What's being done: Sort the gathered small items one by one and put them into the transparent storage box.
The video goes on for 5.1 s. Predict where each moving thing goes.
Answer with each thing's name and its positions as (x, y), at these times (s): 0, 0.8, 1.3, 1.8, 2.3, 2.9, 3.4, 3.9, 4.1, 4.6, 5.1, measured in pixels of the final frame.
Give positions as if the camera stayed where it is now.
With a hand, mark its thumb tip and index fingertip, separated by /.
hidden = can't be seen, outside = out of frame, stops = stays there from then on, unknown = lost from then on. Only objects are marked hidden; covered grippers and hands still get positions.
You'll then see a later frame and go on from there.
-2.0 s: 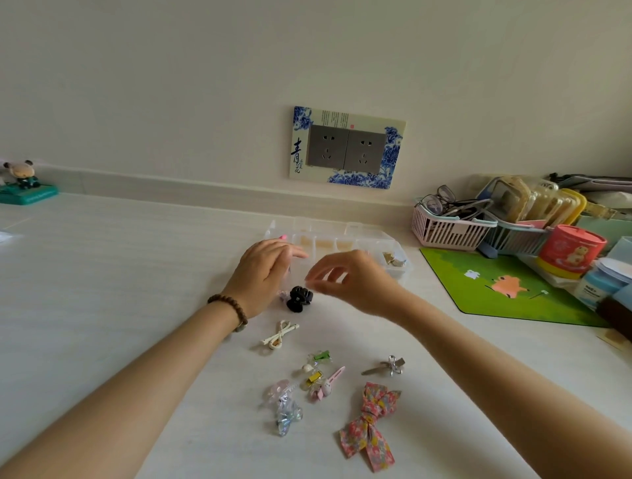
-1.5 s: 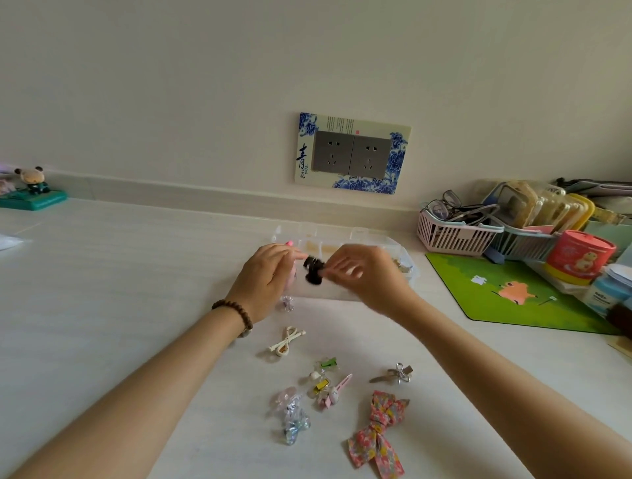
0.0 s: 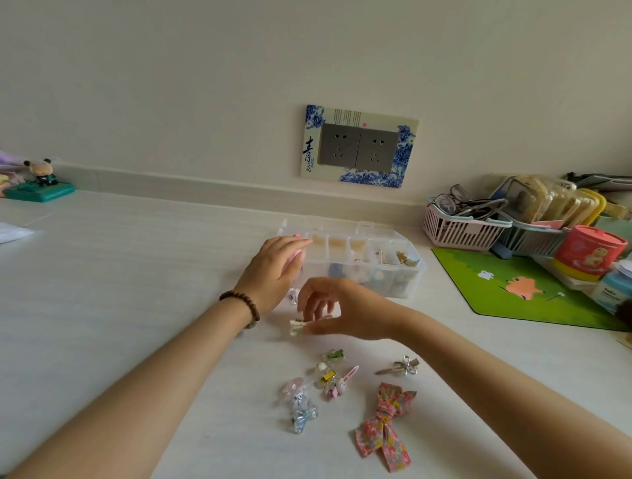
cream bow-shaped hair clip: (304, 325) (334, 247) (344, 258) stops
small green hair clip: (335, 355) (335, 355) (335, 355) (335, 355) (335, 355) (338, 339) hidden hidden hidden hidden hidden
silver flower hair clip: (402, 366) (402, 366) (402, 366) (402, 366) (402, 366) (402, 366) (402, 366) (403, 369) (398, 367) (402, 255) (401, 275)
left hand: (301, 251)/(310, 238) (301, 252)/(311, 240) (287, 244)/(297, 234) (311, 252)/(321, 252) (308, 252)/(320, 255) (308, 252)/(319, 257) (306, 247)/(308, 264) (330, 264)/(325, 255) (340, 272)/(340, 268) (335, 265)/(343, 253) (340, 270)/(344, 271)
right hand: (304, 329)/(299, 311) (335, 235)/(329, 234) (295, 308)/(290, 288) (323, 278)/(322, 272) (360, 253)/(360, 248) (338, 338)/(337, 335) (363, 253)/(363, 251) (403, 356)/(398, 347) (403, 371)/(406, 356) (399, 236)/(397, 235) (380, 264)/(367, 264)

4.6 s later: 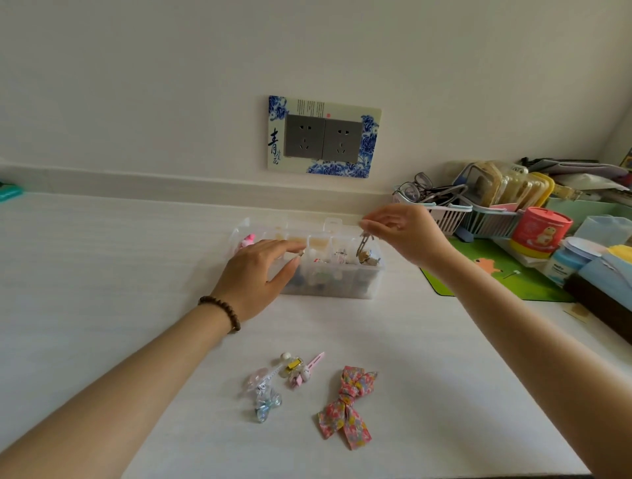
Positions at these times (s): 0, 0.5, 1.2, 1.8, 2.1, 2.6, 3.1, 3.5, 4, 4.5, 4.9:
silver flower hair clip: (364, 243) (363, 262) (359, 296) stops
pink floral fabric bow: (347, 404) (347, 404) (347, 404) (342, 375) (332, 267) (331, 282) (332, 290) stops
pink bunny hair clip: (306, 370) (306, 370) (306, 370) (306, 370) (306, 370) (306, 370) (306, 370) (306, 370) (306, 370) (321, 381) (371, 267)
translucent pink hair clip with pearl: (263, 376) (263, 376) (263, 376) (263, 376) (263, 376) (263, 376) (263, 376) (263, 376) (272, 374) (280, 373) (282, 369)
left hand: (298, 256)/(306, 244) (302, 260)/(308, 262) (317, 318)/(327, 299) (287, 302)/(293, 289) (285, 300)/(291, 290) (283, 298)/(293, 290) (281, 299)/(292, 292) (280, 300)/(291, 294) (287, 386)/(290, 349) (313, 392)/(316, 358) (317, 335)/(319, 319)
right hand: (360, 224)/(358, 223) (343, 253)/(332, 253) (354, 333)/(347, 307) (329, 387)/(334, 345) (326, 251)/(331, 245) (316, 268)/(320, 259) (325, 274)/(325, 284) (335, 269)/(332, 302) (301, 372)/(295, 351) (323, 386)/(323, 372) (369, 269)/(361, 258)

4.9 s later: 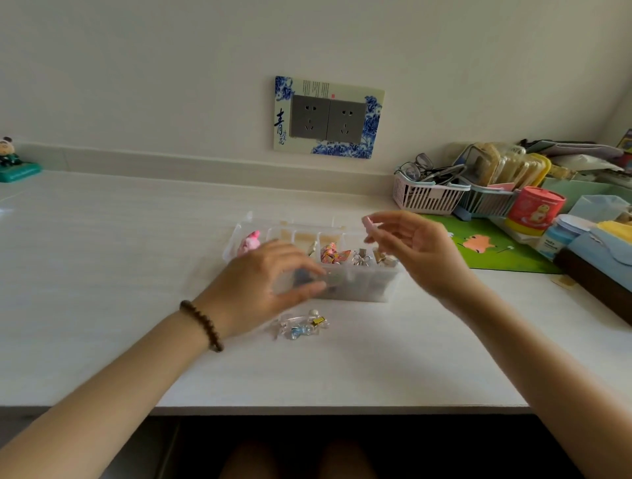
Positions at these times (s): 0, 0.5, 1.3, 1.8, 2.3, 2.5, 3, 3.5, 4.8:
pink bunny hair clip: (370, 227) (346, 249) (346, 249) (346, 249) (346, 249) hidden hidden hidden hidden
translucent pink hair clip with pearl: (293, 321) (293, 321) (293, 321) (293, 321) (310, 300) (315, 236) (300, 243) stops
left hand: (322, 285)/(323, 275) (291, 253)/(295, 246) (287, 256)/(292, 251) (281, 251)/(288, 250) (273, 249)/(282, 249) (272, 247)/(281, 248) (274, 248)/(284, 248) (273, 249)/(282, 250) (272, 247)/(281, 252)
right hand: (369, 229)/(362, 221) (358, 227)/(354, 232) (351, 237)/(342, 241) (304, 334)/(300, 313) (309, 293)/(305, 285) (314, 223)/(323, 213) (306, 230)/(302, 230) (314, 255)/(311, 255) (290, 309)/(284, 302)

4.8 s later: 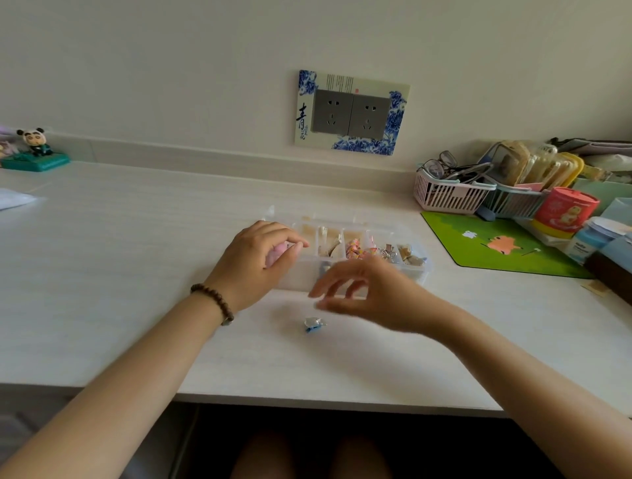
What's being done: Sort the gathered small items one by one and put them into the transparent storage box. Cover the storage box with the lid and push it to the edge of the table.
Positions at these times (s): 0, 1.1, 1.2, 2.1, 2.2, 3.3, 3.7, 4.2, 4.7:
clear storage box with yellow-handled lid: (338, 257) (338, 257) (338, 257) (346, 256) (345, 258) (345, 257) (364, 211) (378, 178) (376, 173)
left hand: (299, 241)/(307, 246) (303, 242)/(310, 240) (306, 234)/(305, 214) (294, 174)/(285, 190) (290, 202)/(281, 206) (317, 255)/(320, 214) (347, 209)/(343, 185) (364, 179)/(360, 163) (362, 175)/(359, 159)
right hand: (317, 303)/(311, 295) (375, 206)/(378, 189) (384, 212)/(406, 187) (420, 195)/(410, 210) (412, 218)/(413, 230) (377, 281)/(366, 237) (391, 234)/(389, 197) (398, 200)/(398, 172) (393, 198)/(395, 168)

